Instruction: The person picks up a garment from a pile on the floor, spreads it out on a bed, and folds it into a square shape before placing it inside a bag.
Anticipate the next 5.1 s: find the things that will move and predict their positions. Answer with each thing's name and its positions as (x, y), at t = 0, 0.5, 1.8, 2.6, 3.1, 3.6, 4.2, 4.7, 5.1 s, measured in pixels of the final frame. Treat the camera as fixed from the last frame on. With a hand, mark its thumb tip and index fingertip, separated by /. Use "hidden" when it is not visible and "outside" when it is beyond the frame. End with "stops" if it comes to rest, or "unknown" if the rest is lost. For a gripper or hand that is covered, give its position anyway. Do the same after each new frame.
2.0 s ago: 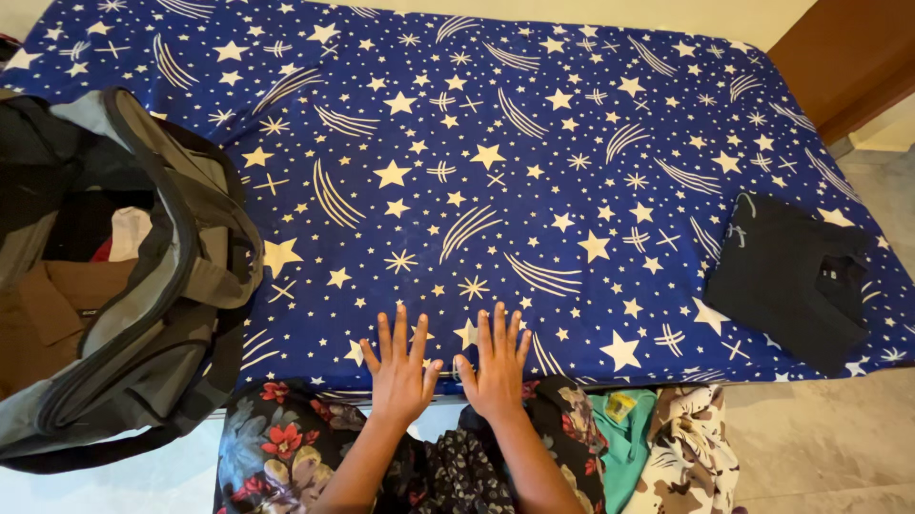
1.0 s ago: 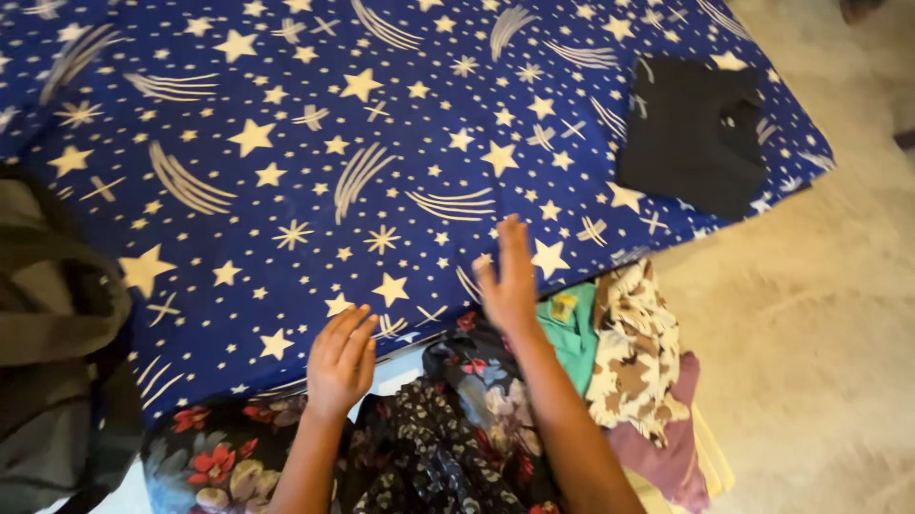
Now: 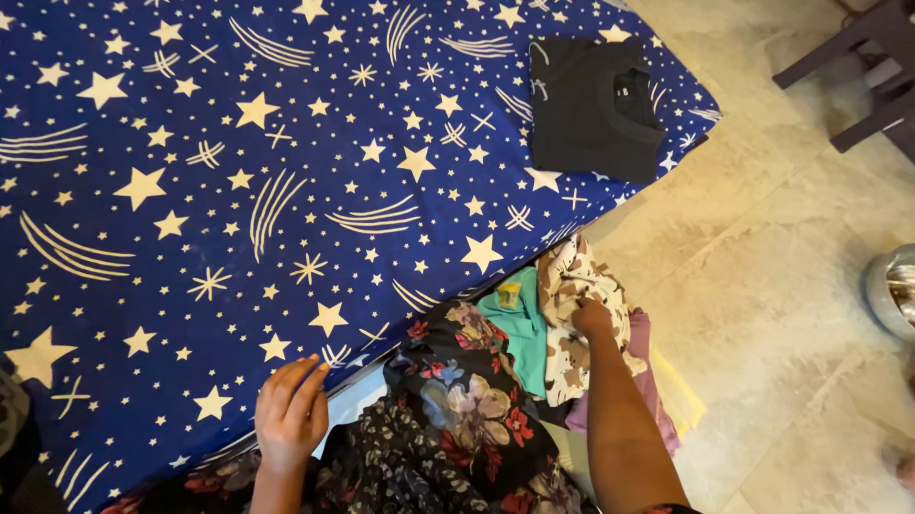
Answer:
cream pants with brown patches: (578, 307) (589, 289) (144, 292) (300, 318) (219, 417) (288, 345) (169, 140) (224, 264) (222, 257)
left hand: (315, 378)/(322, 365) (334, 376)/(333, 358) outside (262, 396)/(263, 369) outside (165, 322)/(120, 333) outside (127, 401)/(56, 406) (143, 441)/(41, 482)
right hand: (576, 306)/(574, 292) (666, 243)/(645, 233) (558, 151)/(553, 118) (356, 405)/(344, 386) (435, 299)/(408, 298) (449, 284)/(447, 277) (418, 192)/(412, 184) (387, 288)/(387, 282) (416, 275)/(420, 272)

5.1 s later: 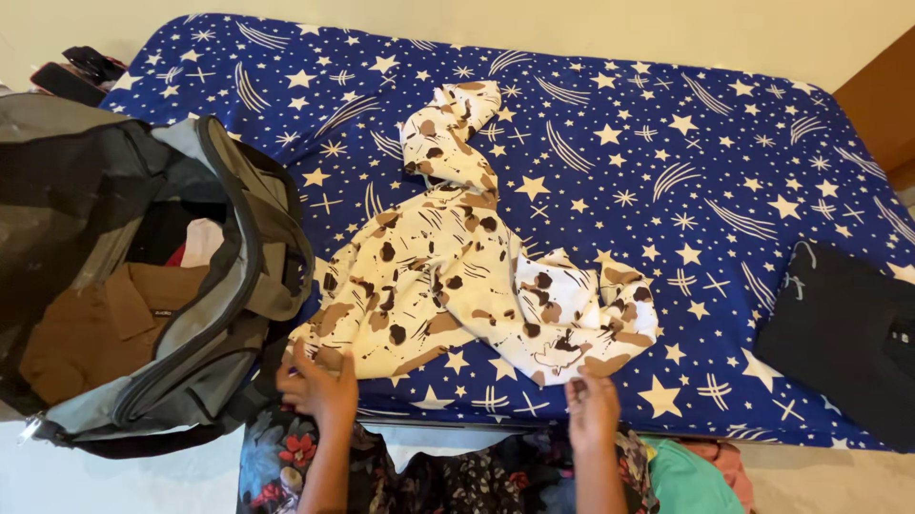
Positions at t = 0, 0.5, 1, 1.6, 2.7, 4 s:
cream pants with brown patches: (465, 271) (461, 265) (462, 287) (511, 291) stops
left hand: (348, 359)/(295, 343) (348, 360)/(326, 337) (325, 362)/(279, 339) (328, 359)/(280, 339) (440, 348)/(434, 322) (386, 252)/(377, 260)
right hand: (587, 372)/(590, 373) (639, 342)/(645, 329) (682, 330)/(691, 304) (710, 385)/(744, 375) (542, 364)/(553, 349) (462, 359)/(481, 322)

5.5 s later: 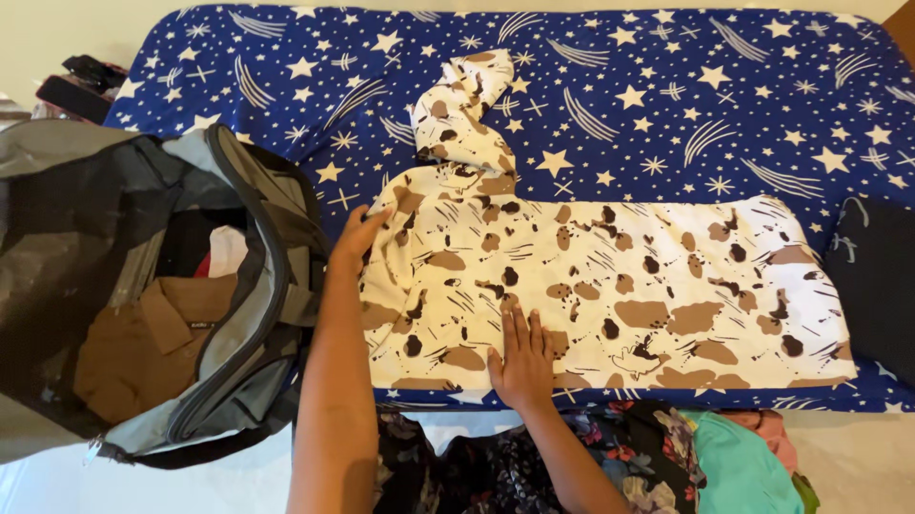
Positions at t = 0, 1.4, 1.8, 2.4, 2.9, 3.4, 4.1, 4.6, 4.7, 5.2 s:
cream pants with brown patches: (550, 278) (534, 283) (546, 283) (557, 287) (530, 284) (537, 295) (555, 297) stops
left hand: (387, 214)/(368, 211) (358, 354)/(336, 325) (350, 363)/(321, 339) (340, 371)/(309, 346) (354, 362)/(318, 337) (353, 372)/(319, 344) (358, 368)/(326, 340) (384, 218)/(363, 189) (386, 209)/(366, 176) (407, 212)/(402, 215)
right hand: (492, 348)/(508, 313) (491, 356)/(505, 318) (663, 352)/(702, 325) (806, 359)/(833, 363) (673, 320)/(680, 317) (789, 327)/(785, 300) (594, 336)/(604, 308) (519, 353)/(529, 318) stops

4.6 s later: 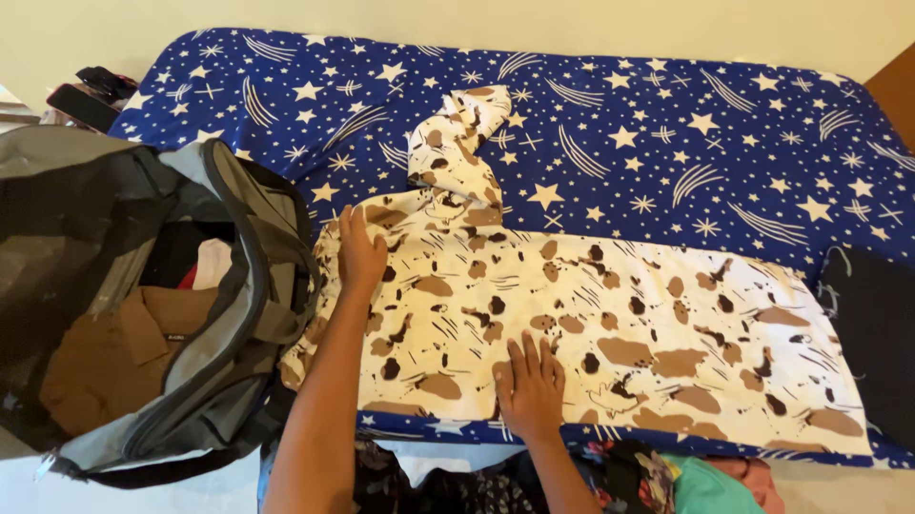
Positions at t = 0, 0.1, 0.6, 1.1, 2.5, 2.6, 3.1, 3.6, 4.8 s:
cream pants with brown patches: (540, 314) (542, 313) (544, 316) (550, 315) (558, 301) (563, 299) (572, 327) (567, 328) (566, 334)
left hand: (377, 236)/(359, 207) (380, 227)/(363, 195) (400, 231)/(396, 234) (431, 202)/(410, 187) (536, 256)/(536, 253) (588, 335)/(609, 328) (441, 376)/(436, 355) (391, 325)/(396, 329) (353, 326)/(369, 312)
right hand: (501, 375)/(513, 340) (502, 374)/(512, 340) (503, 372)/(517, 338) (502, 370)/(515, 336) (500, 370)/(515, 335) (499, 378)/(512, 347) (500, 374)/(514, 339) (580, 373)/(604, 350) (846, 386)/(846, 383)

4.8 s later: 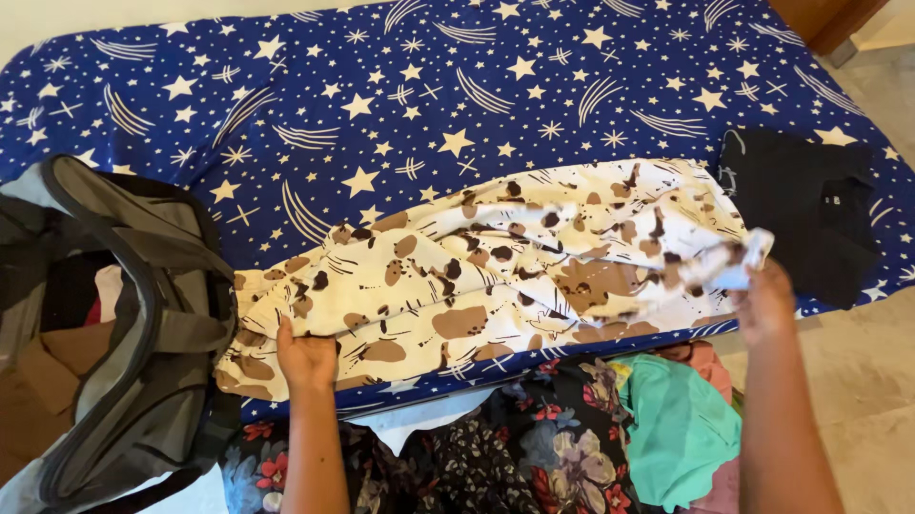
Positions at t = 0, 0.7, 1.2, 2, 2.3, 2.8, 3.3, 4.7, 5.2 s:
cream pants with brown patches: (493, 274) (496, 270) (505, 283) (522, 282) (523, 282) (508, 221) (483, 276) (490, 273) (486, 267)
left hand: (283, 317)/(298, 300) (257, 311)/(248, 293) (290, 305)/(223, 296) (408, 262)/(391, 286) (349, 241)/(347, 241) (198, 274)/(205, 266) (297, 344)/(251, 345) (266, 347)/(228, 337) (268, 362)/(249, 346)
right hand: (745, 260)/(746, 257) (794, 287)/(777, 255) (768, 249)/(759, 249) (839, 379)/(811, 359) (803, 211)/(779, 207) (855, 177)/(840, 178) (716, 272)/(726, 268) (775, 275)/(793, 265) (755, 273)/(775, 271)

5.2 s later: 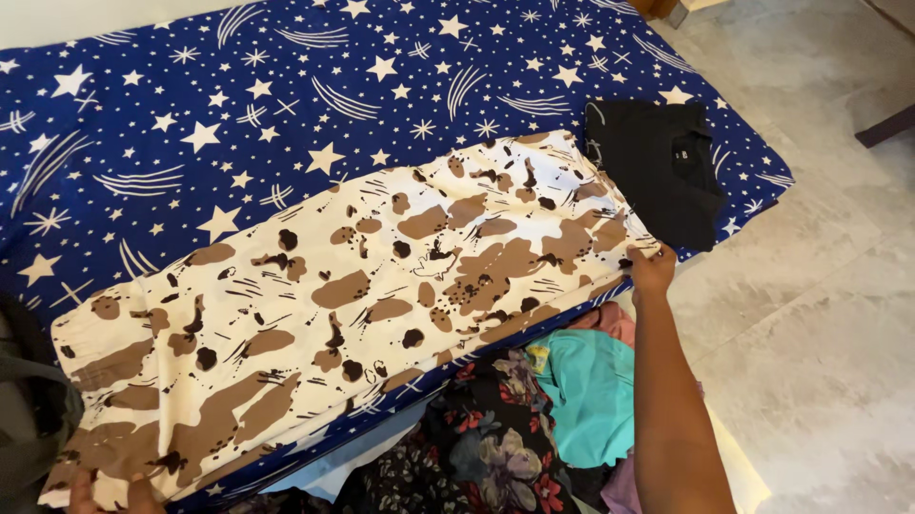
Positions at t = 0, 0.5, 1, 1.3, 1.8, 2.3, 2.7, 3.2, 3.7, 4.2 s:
left hand: (137, 468)/(105, 456) (128, 470)/(89, 463) (177, 470)/(130, 465) (311, 434)/(300, 415) (313, 426)/(310, 417) (312, 427)/(308, 420) (312, 430)/(309, 421) (326, 427)/(321, 409) (380, 420)/(361, 381) (392, 347)/(381, 313)
right hand: (629, 243)/(645, 237) (649, 243)/(672, 239) (612, 267)/(620, 251) (473, 318)/(456, 312) (428, 371)/(417, 359) (425, 373)/(418, 365) (426, 376)/(418, 367) (411, 382)/(412, 368) (439, 349)/(447, 314) (400, 331)/(403, 295)

